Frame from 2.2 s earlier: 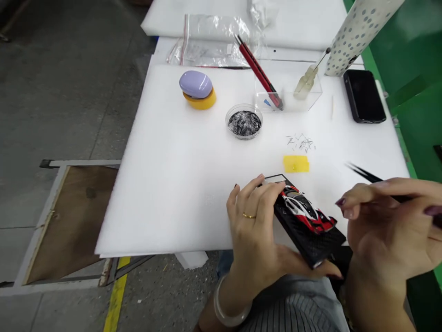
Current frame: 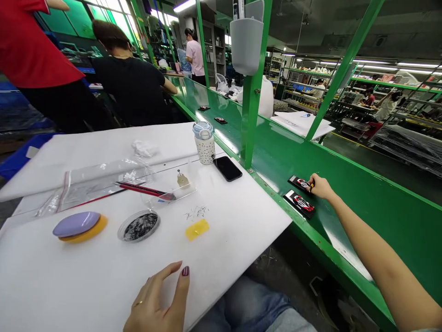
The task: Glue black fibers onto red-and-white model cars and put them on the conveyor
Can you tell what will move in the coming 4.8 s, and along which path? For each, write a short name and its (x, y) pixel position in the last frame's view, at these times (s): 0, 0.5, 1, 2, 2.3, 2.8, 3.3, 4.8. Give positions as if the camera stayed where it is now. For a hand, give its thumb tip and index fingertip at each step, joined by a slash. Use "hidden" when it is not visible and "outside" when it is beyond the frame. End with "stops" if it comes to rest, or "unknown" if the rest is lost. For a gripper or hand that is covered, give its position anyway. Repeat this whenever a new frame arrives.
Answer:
red-and-white model car on black base: (303, 185) (203, 296) (190, 300) (192, 298) (188, 297) (184, 291) (192, 287) (190, 288)
black tweezers with yellow band: (311, 185) (226, 302) (194, 177) (210, 235) (201, 180) (195, 167) (201, 183) (211, 211)
thin glue needle with black tip: (179, 169) (179, 169) (181, 170) (197, 264) (175, 186) (174, 172) stops
right hand: (304, 180)/(311, 182) (212, 313)/(216, 304) (178, 168)/(181, 170) (191, 230)/(211, 236) (180, 170)/(192, 178) (170, 162)/(176, 163) (186, 200)/(195, 202) (190, 225)/(204, 222)

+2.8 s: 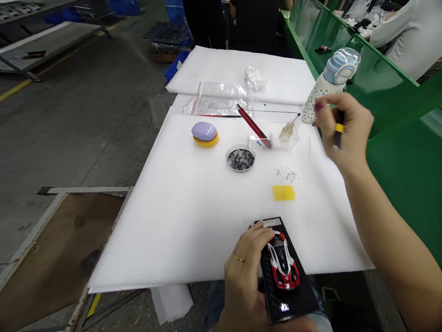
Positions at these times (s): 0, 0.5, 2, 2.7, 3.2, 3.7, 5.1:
red-and-white model car on black base: (284, 267) (286, 263) (285, 264) (286, 264) (292, 261) stops
black tweezers with yellow band: (339, 125) (316, 148) (328, 196) (330, 206) (346, 266) (345, 269) (349, 273)
left hand: (314, 331)/(273, 235) (273, 239)/(278, 232) (277, 245)/(279, 232) (278, 246)/(278, 232) (288, 256)/(280, 233) (290, 261)/(280, 232) (291, 259)/(280, 234)
right hand: (316, 103)/(311, 109) (290, 159)/(295, 166) (295, 194)/(307, 198) (297, 205)/(309, 211) (310, 245)/(326, 261) (309, 254)/(326, 268) (308, 259)/(324, 272)

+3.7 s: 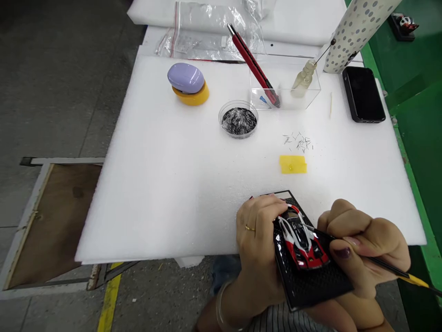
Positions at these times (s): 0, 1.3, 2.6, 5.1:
red-and-white model car on black base: (306, 246) (306, 247) (340, 228) hidden
red-and-white model car on black base: (403, 26) (403, 26) (403, 26) outside
black tweezers with yellow band: (383, 265) (382, 264) (413, 264) outside
left hand: (303, 246)/(290, 211) (305, 245)/(290, 214) (371, 248)/(340, 207) (290, 246)/(272, 182)
right hand: (330, 241)/(350, 257) (326, 244)/(341, 257) (356, 238)/(379, 245) outside

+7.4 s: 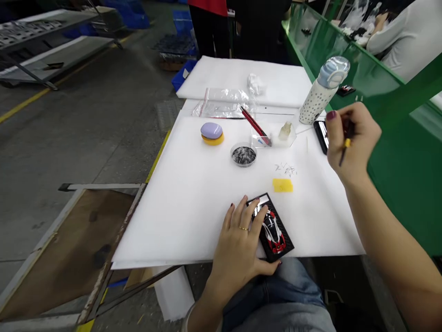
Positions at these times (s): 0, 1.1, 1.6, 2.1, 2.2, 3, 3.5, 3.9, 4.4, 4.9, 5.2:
red-and-white model car on black base: (272, 228) (272, 228) (272, 228) (272, 228) (272, 228) (272, 229) (269, 219) stops
black tweezers with yellow band: (347, 140) (313, 158) (296, 147) (322, 160) (328, 181) (317, 187) (322, 220) (311, 217) (309, 221) stops
thin glue needle with black tip: (311, 127) (291, 114) stops
left hand: (276, 258)/(267, 208) (265, 313)/(264, 267) unknown
right hand: (332, 111)/(333, 130) (287, 157)/(285, 157) (280, 158)/(286, 160) (296, 166)/(308, 173) (301, 177)/(313, 183) (290, 187)/(303, 192) (301, 210)/(312, 223) (290, 210)/(300, 221) (288, 215)/(298, 225) (288, 217)/(299, 227) (288, 218)/(300, 228)

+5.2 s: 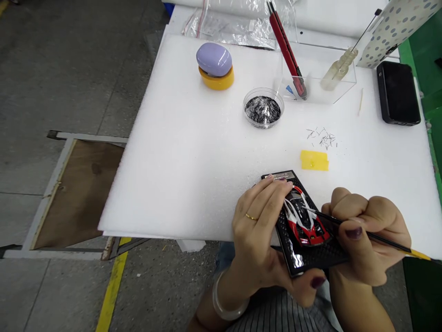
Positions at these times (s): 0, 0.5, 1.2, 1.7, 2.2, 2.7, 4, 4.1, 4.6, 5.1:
black tweezers with yellow band: (383, 241) (382, 241) (382, 241) (384, 241) (430, 262) (414, 230) outside outside outside outside
left hand: (323, 269)/(295, 187) (321, 264)/(295, 187) (311, 248)/(295, 187) (313, 253)/(294, 188) (402, 272)/(325, 195) (350, 240)/(338, 209) (308, 207)/(300, 183) (302, 204)/(297, 185) (303, 213)/(300, 195) (300, 209)/(301, 194)
right hand: (341, 221)/(357, 238) (339, 220)/(356, 235) (341, 220)/(359, 234) (351, 222)/(365, 233) (374, 228)/(371, 227) (366, 228)/(382, 219) outside outside outside unknown

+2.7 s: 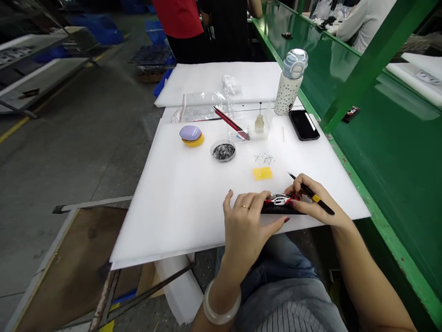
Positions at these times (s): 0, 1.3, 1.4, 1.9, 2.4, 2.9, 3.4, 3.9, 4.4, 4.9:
red-and-white model car on black base: (280, 202) (380, 155) (406, 156) (409, 171) stops
red-and-white model car on black base: (351, 114) (351, 114) (351, 114) (351, 114) (369, 124) (417, 150) (251, 220) (254, 217) stops
black tweezers with yellow band: (311, 194) (375, 187) (400, 175) (411, 175) (431, 176) outside (292, 191) (281, 112) (288, 192) (296, 183)
thin glue needle with black tip: (260, 108) (260, 108) (260, 108) (260, 108) (260, 108) (260, 108) (260, 108) (262, 102) (261, 200) (261, 190)
left hand: (286, 214)/(272, 195) (253, 199)/(250, 187) (252, 200)/(250, 190) (254, 205)/(253, 195) (254, 204)/(253, 194) (244, 204)/(243, 193) (257, 242)/(246, 198) (261, 253)/(248, 194) (261, 248)/(248, 193) (261, 248)/(246, 194)
right hand: (288, 201)/(300, 194) (347, 175)/(363, 176) (382, 172)/(398, 176) (369, 137)/(380, 138) unknown

